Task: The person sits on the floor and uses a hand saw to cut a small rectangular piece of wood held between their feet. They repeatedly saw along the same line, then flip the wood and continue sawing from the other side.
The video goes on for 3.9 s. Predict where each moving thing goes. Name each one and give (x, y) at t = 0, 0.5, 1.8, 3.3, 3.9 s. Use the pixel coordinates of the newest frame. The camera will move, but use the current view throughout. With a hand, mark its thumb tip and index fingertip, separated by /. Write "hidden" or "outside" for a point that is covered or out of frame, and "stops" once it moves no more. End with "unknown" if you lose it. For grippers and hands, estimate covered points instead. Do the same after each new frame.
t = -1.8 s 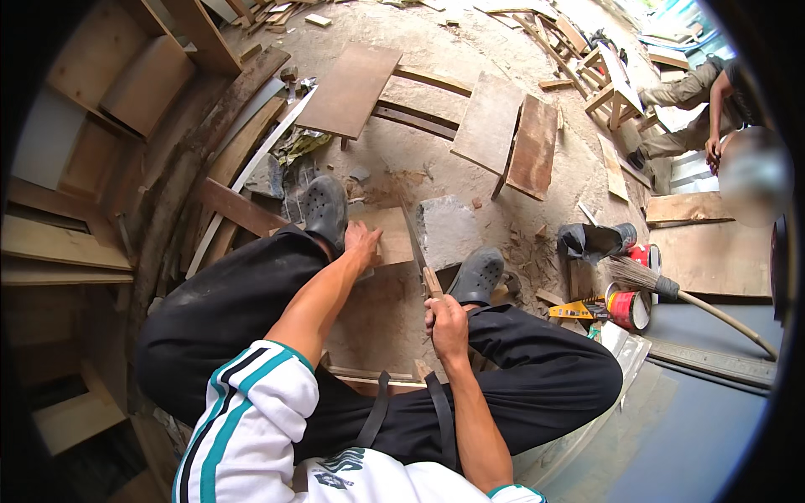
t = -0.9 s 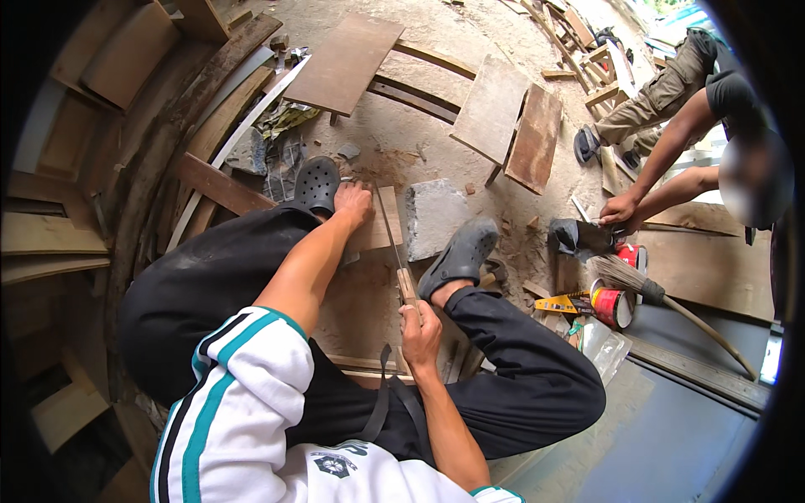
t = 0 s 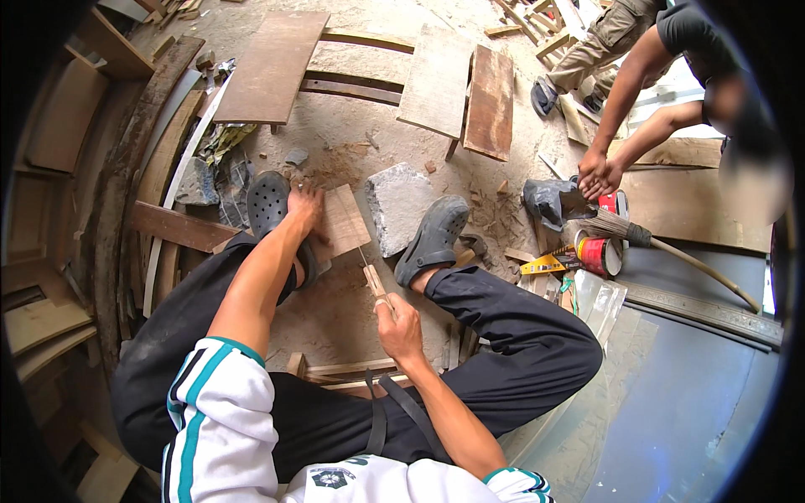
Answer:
hand saw with wooden handle: (367, 264) (368, 269) (358, 253) (356, 252) (368, 278)
small rectangular wooden board: (322, 228) (317, 226) (307, 230) (307, 234) (300, 233)
right hand: (381, 300)/(381, 310) (385, 306)/(384, 324) (376, 284)/(377, 313) (376, 284)/(378, 308) (386, 304)/(386, 334)

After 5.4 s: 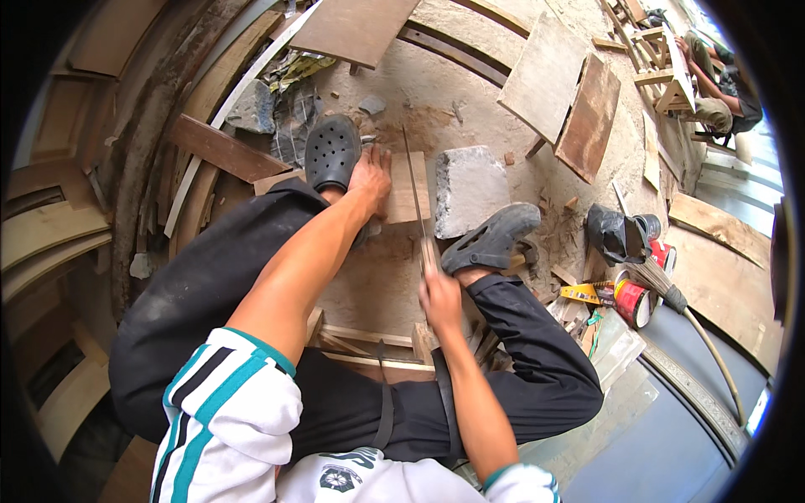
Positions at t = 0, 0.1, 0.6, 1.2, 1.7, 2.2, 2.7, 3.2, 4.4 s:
hand saw with wooden handle: (421, 226) (431, 276) (427, 233) (422, 241) (435, 270) (428, 216) (425, 219) (427, 214) (430, 251)
right hand: (422, 272)/(421, 285) (434, 319)/(427, 336) (434, 272)/(427, 293) (426, 291)/(424, 307) (441, 299)/(430, 326) (422, 257)/(425, 262) (427, 254)/(423, 279) (439, 238)/(425, 258) (435, 281)/(433, 310)

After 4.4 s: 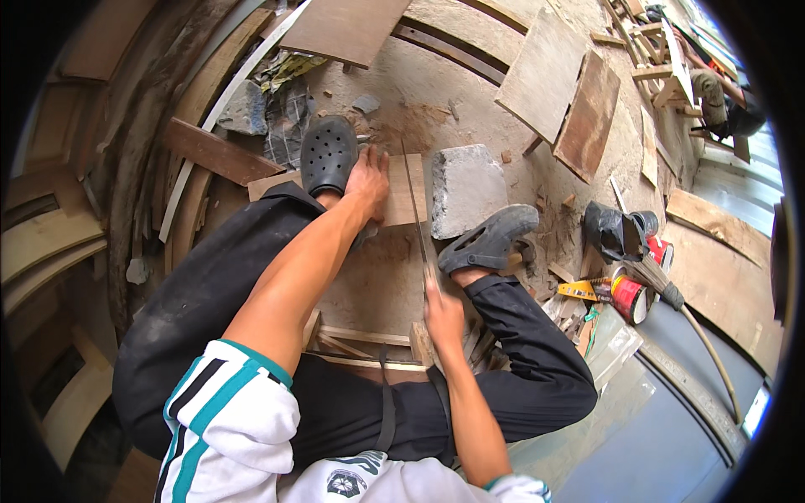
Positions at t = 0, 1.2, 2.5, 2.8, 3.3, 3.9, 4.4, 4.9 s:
hand saw with wooden handle: (424, 251) (426, 237) (427, 218) (431, 220) (429, 220) (434, 228) (440, 261) (439, 235)
left hand: (374, 222)/(382, 156) (380, 218)/(380, 148) (364, 224)/(377, 167) (366, 226)/(379, 169) (365, 211)/(375, 170) (373, 212)/(385, 183) (363, 231)/(378, 173) (368, 232)/(381, 173)
right hand: (430, 282)/(429, 310) (428, 261)/(430, 282) (427, 255)/(428, 235) (437, 266)/(435, 245) (438, 272)/(432, 245) (440, 278)/(437, 250) (444, 322)/(439, 293) (448, 294)/(443, 267)

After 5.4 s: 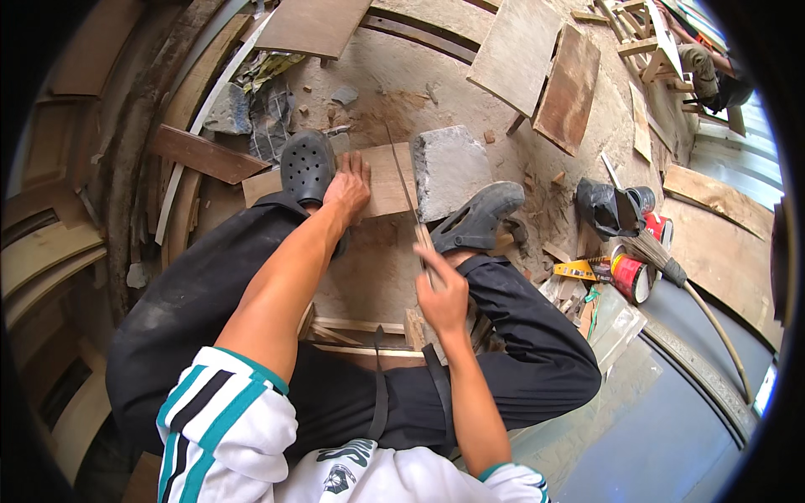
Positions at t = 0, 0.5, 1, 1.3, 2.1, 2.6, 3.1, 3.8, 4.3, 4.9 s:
hand saw with wooden handle: (415, 218) (427, 274) (430, 257) (446, 255) (429, 254) (434, 269) (437, 260) (428, 264) (425, 239) (425, 248)
left hand: (353, 218)/(364, 162) (357, 221)/(362, 165) (345, 202)/(346, 151) (351, 220)/(365, 160) (356, 224)/(366, 162) (359, 225)/(367, 161) (353, 215)/(368, 155) (377, 162)/(359, 132) (375, 146)/(365, 138) (376, 138)/(367, 136)
right hand: (426, 276)/(419, 249) (435, 332)/(430, 310) (439, 321)/(437, 298) (452, 319)/(451, 294) (436, 313)/(432, 288) (440, 326)/(436, 302) (447, 312)/(444, 288) (435, 328)/(433, 304) (436, 300)/(433, 274) (435, 315)/(430, 289)

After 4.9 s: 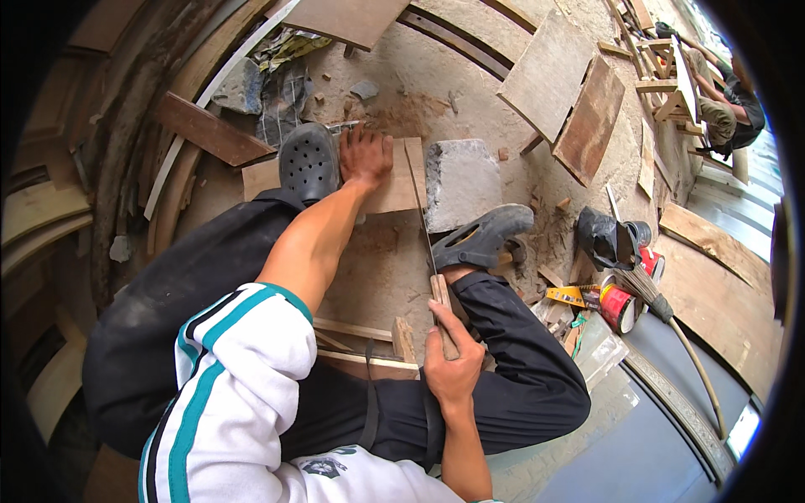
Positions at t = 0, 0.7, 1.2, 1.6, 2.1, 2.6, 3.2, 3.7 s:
hand saw with wooden handle: (433, 262) (432, 258) (416, 216) (417, 222) (430, 252) (420, 209) (423, 214) (422, 231)
right hand: (435, 330)/(434, 304) (436, 321)/(431, 294) (418, 278)/(415, 252) (419, 294)/(415, 268) (434, 309)/(428, 287) (423, 265)/(418, 241) (429, 277)/(425, 251) (427, 294)/(421, 270)

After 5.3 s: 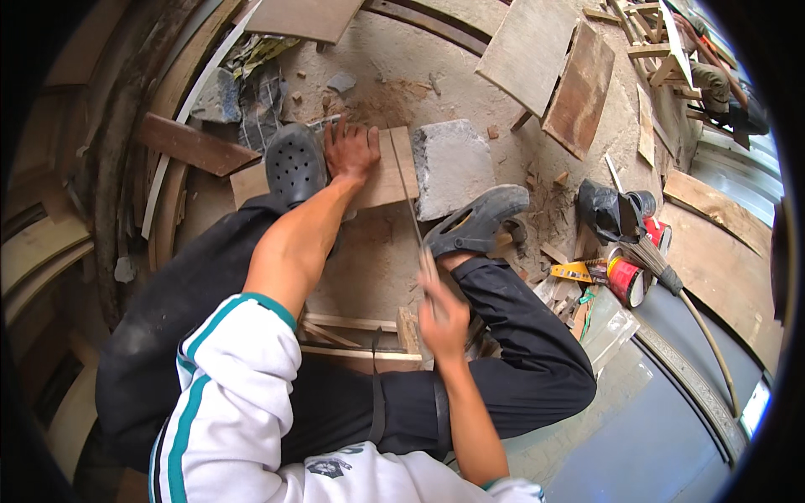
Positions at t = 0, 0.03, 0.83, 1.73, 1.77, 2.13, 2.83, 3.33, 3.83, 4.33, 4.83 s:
hand saw with wooden handle: (420, 239) (423, 259) (422, 234) (432, 276) (428, 257) (422, 232) (414, 203) (422, 214) (415, 230) (440, 218) (439, 218)
small rectangular wooden board: (337, 172) (339, 172) (340, 174) (340, 174) (341, 172) (341, 171) (341, 169) (342, 169) (330, 163) (330, 127) (317, 141)
left hand: (374, 130)/(362, 130) (376, 130)/(364, 129) (378, 130)/(367, 129) (376, 129)/(366, 128) (377, 131)/(367, 130) (376, 130)/(365, 131) (375, 128)/(364, 128) (383, 137)/(361, 123) (375, 136)/(356, 113) (381, 131)/(367, 101) (378, 144)/(360, 116)
right hand: (428, 302)/(421, 278) (430, 311)/(423, 288) (427, 297)/(423, 274) (436, 313)/(428, 290) (434, 308)/(427, 285) (429, 299)/(423, 275) (424, 276)/(417, 244) (426, 267)/(421, 236) (413, 286)/(411, 256) (437, 284)/(435, 250) (444, 273)/(442, 238)

